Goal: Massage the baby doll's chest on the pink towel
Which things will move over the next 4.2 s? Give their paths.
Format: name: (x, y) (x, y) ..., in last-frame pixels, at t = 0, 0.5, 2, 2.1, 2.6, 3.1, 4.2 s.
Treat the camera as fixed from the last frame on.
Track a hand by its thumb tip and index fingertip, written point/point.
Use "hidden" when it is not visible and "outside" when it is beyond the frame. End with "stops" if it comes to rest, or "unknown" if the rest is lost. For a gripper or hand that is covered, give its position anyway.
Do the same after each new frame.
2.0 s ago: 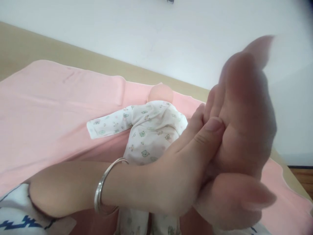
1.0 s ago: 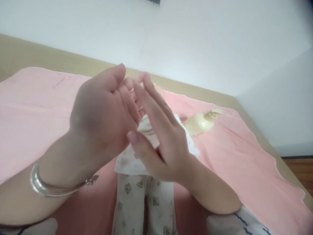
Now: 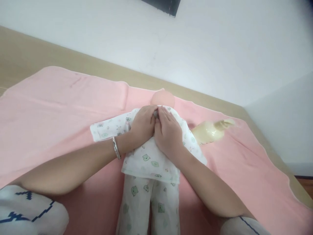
left hand: (153, 114)/(161, 113) (152, 116)/(159, 114) (151, 113)/(158, 112) (152, 113)/(157, 112) (162, 134)/(168, 118) (157, 132)/(162, 116) (158, 126)/(156, 111)
right hand: (158, 119)/(155, 108) (158, 135)/(166, 119) (148, 146)/(149, 126) (149, 145)/(150, 125) (164, 125)/(161, 110) (164, 126)/(164, 115) (165, 122)/(170, 112)

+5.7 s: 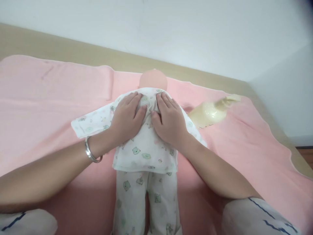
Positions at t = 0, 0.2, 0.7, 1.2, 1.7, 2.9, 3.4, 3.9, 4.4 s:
left hand: (144, 105)/(141, 95) (145, 105)/(142, 95) (145, 105)/(144, 95) (149, 121)/(150, 110) (146, 108)/(146, 99) (144, 103)/(141, 97) (144, 103)/(141, 97) (150, 117)/(150, 105) (148, 106)/(147, 105)
right hand: (155, 110)/(157, 94) (154, 111)/(156, 95) (155, 111)/(156, 95) (152, 112)/(156, 96) (151, 122)/(152, 107) (155, 109)/(157, 95) unknown

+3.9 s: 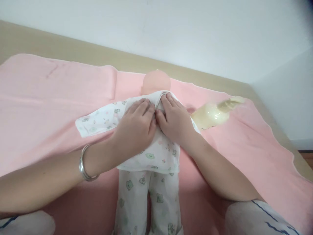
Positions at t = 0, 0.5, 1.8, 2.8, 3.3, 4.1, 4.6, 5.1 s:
left hand: (154, 117)/(153, 105) (152, 106)/(150, 105) (151, 107)/(147, 95) (151, 107)/(148, 96) (150, 115)/(150, 100) (154, 118)/(151, 103) (152, 107)/(145, 95) (151, 107)/(147, 96)
right hand: (158, 110)/(161, 96) (154, 119)/(158, 105) (155, 115)/(158, 102) (156, 111)/(160, 96) (156, 112)/(159, 98) (159, 105)/(162, 95) (155, 118)/(158, 106) (156, 110)/(161, 95)

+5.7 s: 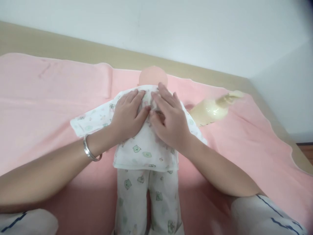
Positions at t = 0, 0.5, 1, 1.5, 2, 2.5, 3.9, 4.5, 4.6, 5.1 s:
right hand: (156, 112)/(146, 94) (155, 114)/(159, 85) (152, 115)/(145, 98) (151, 115)/(143, 104) stops

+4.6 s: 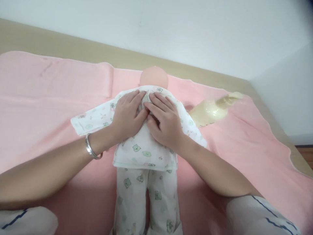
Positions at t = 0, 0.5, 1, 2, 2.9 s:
right hand: (151, 115)/(141, 106) (151, 115)/(143, 106) (151, 115)/(143, 106) (152, 115)/(143, 106) (151, 115)/(145, 99)

